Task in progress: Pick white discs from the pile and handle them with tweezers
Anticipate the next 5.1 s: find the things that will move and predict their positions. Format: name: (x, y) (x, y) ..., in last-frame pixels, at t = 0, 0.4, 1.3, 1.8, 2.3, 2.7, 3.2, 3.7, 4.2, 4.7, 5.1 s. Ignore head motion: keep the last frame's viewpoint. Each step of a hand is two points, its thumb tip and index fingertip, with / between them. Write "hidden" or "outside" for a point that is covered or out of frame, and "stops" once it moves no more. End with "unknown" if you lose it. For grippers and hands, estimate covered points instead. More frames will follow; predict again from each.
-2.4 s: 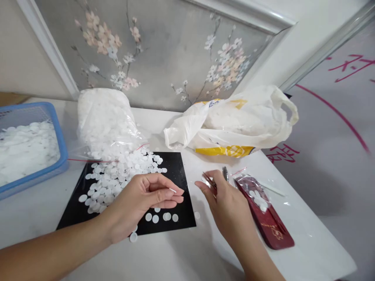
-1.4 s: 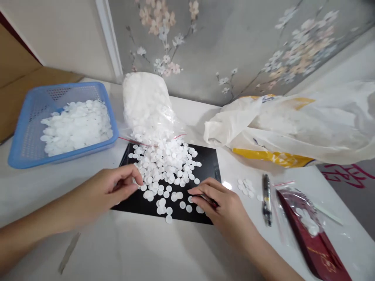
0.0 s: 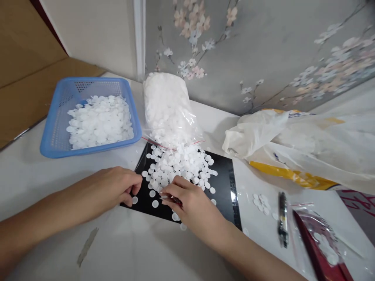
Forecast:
red-handled metal snips (tweezers): (170, 197) (173, 195) (242, 188) (219, 192) (218, 195) (219, 195) (222, 194) (260, 182) (255, 189) stops
small white disc: hidden hidden (225, 188) (214, 187) (217, 190) (218, 191) (216, 190) hidden hidden hidden hidden
handful of white discs: hidden hidden hidden hidden hidden hidden hidden hidden (134, 178) (153, 186) (169, 193)
left hand: (127, 197)/(130, 199) (129, 196)/(129, 199) (234, 186)/(223, 203) (223, 185)/(213, 193) (226, 188)/(219, 198) (227, 189)/(216, 197) (225, 187)/(215, 194) (197, 148)/(199, 148) (152, 175)/(151, 181) (171, 198)/(177, 201) (179, 205)/(177, 213)
right hand: (168, 200)/(162, 201) (169, 199)/(168, 202) (241, 186)/(221, 191) (229, 202)/(216, 181) (227, 204)/(214, 183) (228, 205)/(214, 183) (231, 203)/(217, 183) (251, 176)/(247, 172) (217, 188)/(208, 187) (195, 199)/(190, 204) (200, 206)/(197, 214)

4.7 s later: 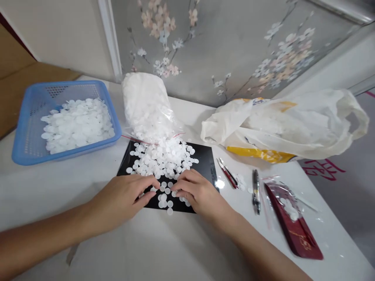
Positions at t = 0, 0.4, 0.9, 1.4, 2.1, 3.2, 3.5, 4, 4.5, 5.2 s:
handful of white discs: (133, 180) (148, 184) (166, 189) (162, 193) hidden (183, 187) (174, 187) (174, 194) (165, 181) hidden
small bunch of white discs: hidden hidden (184, 196) (185, 190) hidden hidden (200, 181) (190, 182) (201, 185) (203, 187)
left hand: (153, 189)/(160, 192) (163, 196)/(162, 203) (174, 188)/(167, 189) (168, 181)/(175, 182) (170, 179)/(172, 184) (190, 186)/(187, 189) (183, 182)/(190, 183) (185, 184)/(195, 178) (176, 173)/(182, 173) (179, 193)/(177, 196)
right hand: (177, 188)/(172, 193) (180, 192)/(179, 201) (196, 203)/(187, 202) (193, 194)/(186, 195) (214, 192)/(207, 196) (201, 197)/(200, 196) (204, 178)/(198, 183) (198, 182)/(185, 186) (206, 182)/(199, 185) (200, 189)/(198, 198)

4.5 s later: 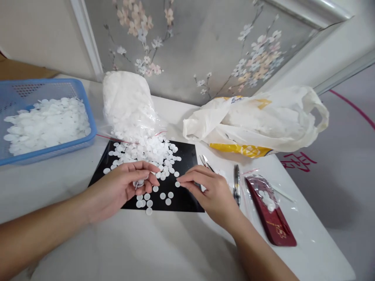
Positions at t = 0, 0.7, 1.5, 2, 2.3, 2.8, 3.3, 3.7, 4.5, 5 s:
handful of white discs: (139, 182) hidden hidden (143, 179) (143, 186) (131, 189) (116, 193) (119, 195) (123, 198) (119, 196)
small bunch of white discs: (178, 184) (180, 186) (183, 187) (191, 178) (196, 173) hidden hidden hidden (159, 202) (160, 209)
left hand: (152, 173)/(158, 173) (158, 194)/(157, 197) (153, 192)/(155, 198) (145, 179)/(143, 173) (159, 185)/(160, 192) (147, 188)/(148, 199) (130, 184)/(128, 185) (136, 208)/(136, 212) (131, 202)/(126, 198) (135, 199)/(135, 205)
right hand: (183, 180)/(175, 184) (179, 188)/(177, 198) (182, 190)/(178, 188) (175, 196)/(174, 205) (193, 171)/(192, 174) (183, 180)/(184, 187) (157, 201)/(161, 207) (151, 207)/(148, 214) (152, 197)/(154, 202) (148, 210)/(149, 217)

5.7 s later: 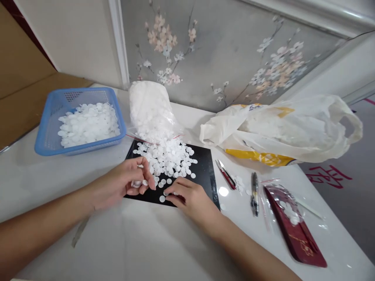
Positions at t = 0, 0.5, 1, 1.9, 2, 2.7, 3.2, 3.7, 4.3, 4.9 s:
handful of white discs: (138, 183) (136, 187) (135, 190) hidden hidden (136, 174) (133, 172) (130, 169) hidden hidden
small bunch of white discs: (180, 187) (177, 185) (175, 184) hidden hidden hidden (177, 172) hidden hidden hidden
left hand: (148, 179)/(145, 175) (142, 188)/(138, 193) (152, 182)/(144, 186) (152, 184)/(151, 187) (152, 185)/(151, 187) (153, 176)/(152, 177) (152, 182)/(148, 188) (145, 162)/(137, 162) (125, 190)/(125, 187) (130, 191)/(129, 192)
right hand: (168, 195)/(165, 198) (172, 186)/(171, 191) (166, 192)/(167, 192) (170, 183)/(169, 184) (168, 183)/(169, 184) (170, 182)/(163, 184) (175, 171)/(176, 173) (162, 192)/(165, 193) (162, 202)/(165, 204) (146, 187)/(144, 186)

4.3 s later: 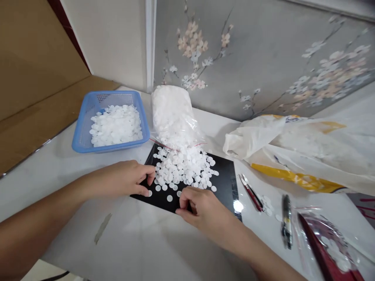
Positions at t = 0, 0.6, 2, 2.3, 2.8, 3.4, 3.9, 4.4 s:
handful of white discs: hidden hidden hidden (162, 173) (158, 181) (158, 178) (157, 173) (155, 172)
left hand: (148, 192)/(148, 189) (151, 193)/(151, 194) (164, 175)/(160, 183) (169, 164)/(161, 175) (172, 167)/(165, 178) (168, 167)/(168, 169) (168, 170)/(171, 165) (172, 171)/(171, 165)
right hand: (182, 209)/(186, 213) (165, 190)/(164, 190) (173, 178)/(172, 184) (176, 168)/(181, 175) (167, 173)/(175, 176) (169, 170)/(174, 177) (169, 170)/(173, 175) (170, 165)/(175, 173)

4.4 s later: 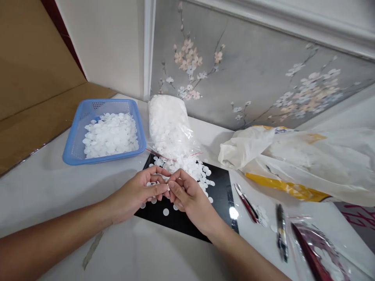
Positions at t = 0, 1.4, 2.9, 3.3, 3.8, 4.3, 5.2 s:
red-handled metal snips (tweezers): (247, 204) (247, 204) (247, 204) (247, 204) (247, 204) (247, 204) (273, 201)
handful of white discs: (152, 185) hidden (153, 186) (101, 129) hidden hidden hidden
small bunch of white discs: hidden hidden (173, 182) (121, 123) hidden hidden hidden
left hand: (170, 184)/(169, 177) (156, 190)/(154, 189) (170, 186)/(172, 183) (105, 131)/(110, 125) (147, 177)/(141, 180) (161, 189)/(157, 192) (251, 215)/(242, 213)
right hand: (168, 178)/(173, 187) (170, 193)/(167, 187) (174, 178)/(180, 186) (124, 123)/(119, 128) (171, 144)/(165, 146) (278, 209)/(278, 208) (263, 191)/(272, 202)

